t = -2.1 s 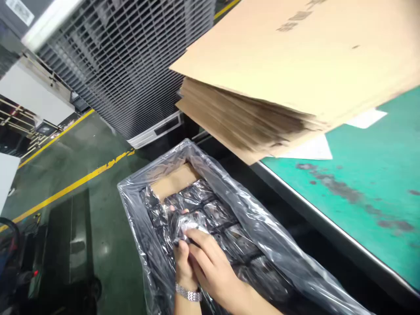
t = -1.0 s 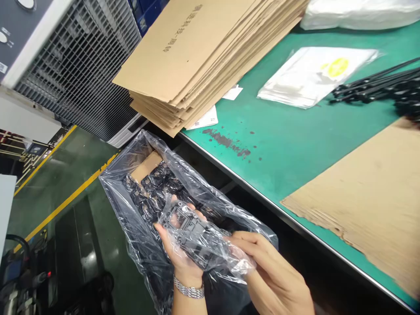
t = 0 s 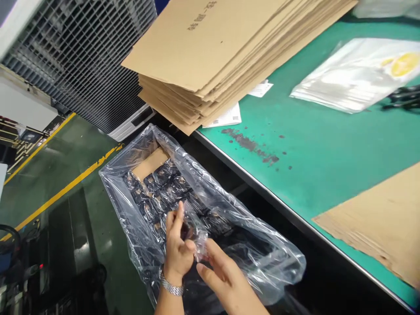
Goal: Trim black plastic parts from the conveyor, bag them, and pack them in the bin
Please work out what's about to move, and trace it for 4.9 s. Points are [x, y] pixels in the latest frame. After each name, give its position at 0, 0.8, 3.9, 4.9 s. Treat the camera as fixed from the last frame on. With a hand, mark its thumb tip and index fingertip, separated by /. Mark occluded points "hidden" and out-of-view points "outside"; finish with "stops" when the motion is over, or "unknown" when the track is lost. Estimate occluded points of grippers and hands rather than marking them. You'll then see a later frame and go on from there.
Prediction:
black plastic part in clear bag: [193, 229] [155, 155] [189, 259] [143, 184]
left hand: [191, 234]/[182, 204] [148, 176]/[144, 168] [186, 271]/[188, 220] [148, 191]/[133, 185]
right hand: [194, 254]/[189, 242] [156, 152]/[156, 152] [223, 287]/[224, 300] [142, 183]/[146, 188]

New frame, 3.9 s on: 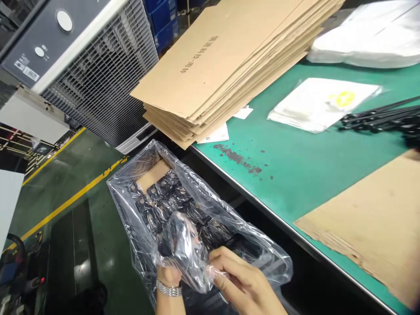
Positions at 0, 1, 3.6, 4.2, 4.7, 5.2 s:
black plastic part in clear bag: [184, 249] [147, 193] hidden hidden hidden hidden
left hand: [180, 255]/[184, 220] [151, 199]/[138, 193] unknown
right hand: [209, 269]/[210, 280] [146, 192]/[149, 197] unknown

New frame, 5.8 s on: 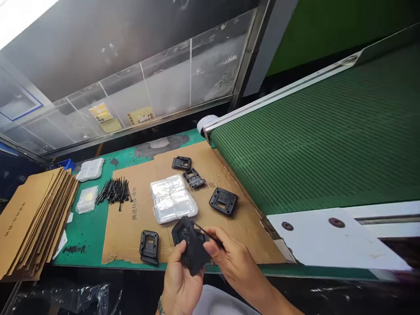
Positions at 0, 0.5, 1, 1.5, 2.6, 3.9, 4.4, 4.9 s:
thin black trimming tool: [209, 234] [194, 265] [194, 264] [193, 263] [195, 270] [190, 263] [185, 263] [181, 253]
large black plastic bracket: [190, 244] [182, 246] [190, 256] [187, 266] [198, 308] [175, 249] [178, 267] [180, 268]
left hand: [186, 242]/[189, 238] [175, 242]/[181, 242] [184, 253]/[186, 250] [182, 257]/[188, 256] [183, 284]/[181, 286] [164, 231]/[166, 228] [172, 243]/[172, 235] [172, 245]/[168, 229]
right hand: [207, 237]/[204, 239] [200, 265]/[204, 278] [205, 238]/[209, 252] [199, 259]/[207, 275] [205, 268]/[216, 290] [191, 264]/[186, 263] [191, 271]/[202, 289] [187, 253]/[194, 270]

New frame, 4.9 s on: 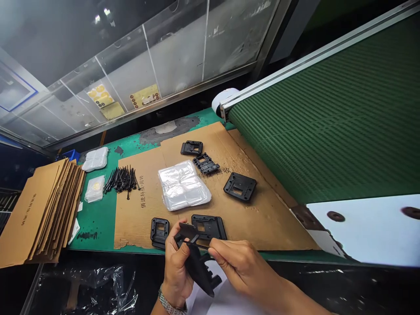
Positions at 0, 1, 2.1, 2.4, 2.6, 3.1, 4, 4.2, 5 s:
thin black trimming tool: [201, 247] [227, 203] [230, 206] stops
large black plastic bracket: [197, 259] [179, 250] [276, 230] [261, 222] stops
long black plastic bracket: [210, 228] [210, 228] [216, 229] [209, 233] [207, 234] [200, 233] [186, 233] stops
clear plastic bag: hidden hidden hidden hidden hidden hidden [179, 187] [178, 188] [187, 210]
left hand: [190, 238]/[183, 220] [178, 234]/[189, 225] [221, 247]/[218, 215] [207, 236]/[215, 227] [203, 229]/[213, 226] [197, 235]/[211, 234] [162, 199]/[168, 193] [168, 192]/[165, 181] [175, 195]/[183, 193]
right hand: [209, 247]/[217, 265] [232, 210]/[235, 213] [274, 236]/[284, 244] [254, 233]/[259, 244] [245, 233]/[250, 249] [177, 198]/[177, 197] [175, 194]/[175, 196] [170, 182]/[174, 185] [198, 207]/[207, 218]

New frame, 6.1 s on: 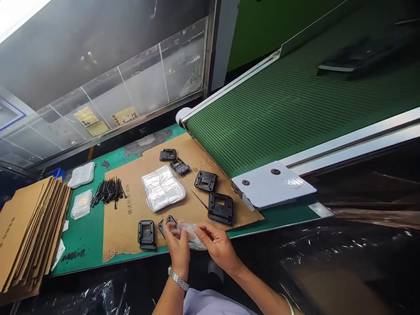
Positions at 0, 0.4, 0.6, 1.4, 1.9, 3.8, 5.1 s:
large black plastic bracket: [220, 208] [220, 208] [220, 208] [217, 235] [204, 225] [212, 235] outside
clear plastic bag: [190, 234] [187, 221] [193, 212] [196, 207] [196, 216] [217, 243] outside
left hand: [182, 227]/[177, 224] [175, 219]/[180, 222] [183, 221]/[184, 223] [185, 208]/[188, 208] [186, 221]/[187, 210] [214, 229]/[212, 226] [288, 276]/[271, 260]
right hand: [192, 228]/[194, 237] [196, 221]/[190, 222] [200, 218]/[193, 221] [227, 236]/[220, 237] [210, 229]/[210, 226] [215, 257]/[229, 228] outside

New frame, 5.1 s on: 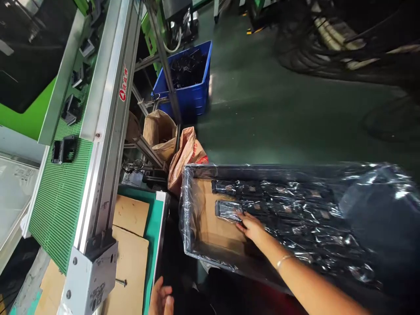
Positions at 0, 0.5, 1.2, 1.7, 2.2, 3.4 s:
thin black trimming tool: [121, 281] [121, 281] [121, 281] [117, 277] [114, 273] outside
square black plastic bracket: hidden hidden [95, 258] outside outside outside

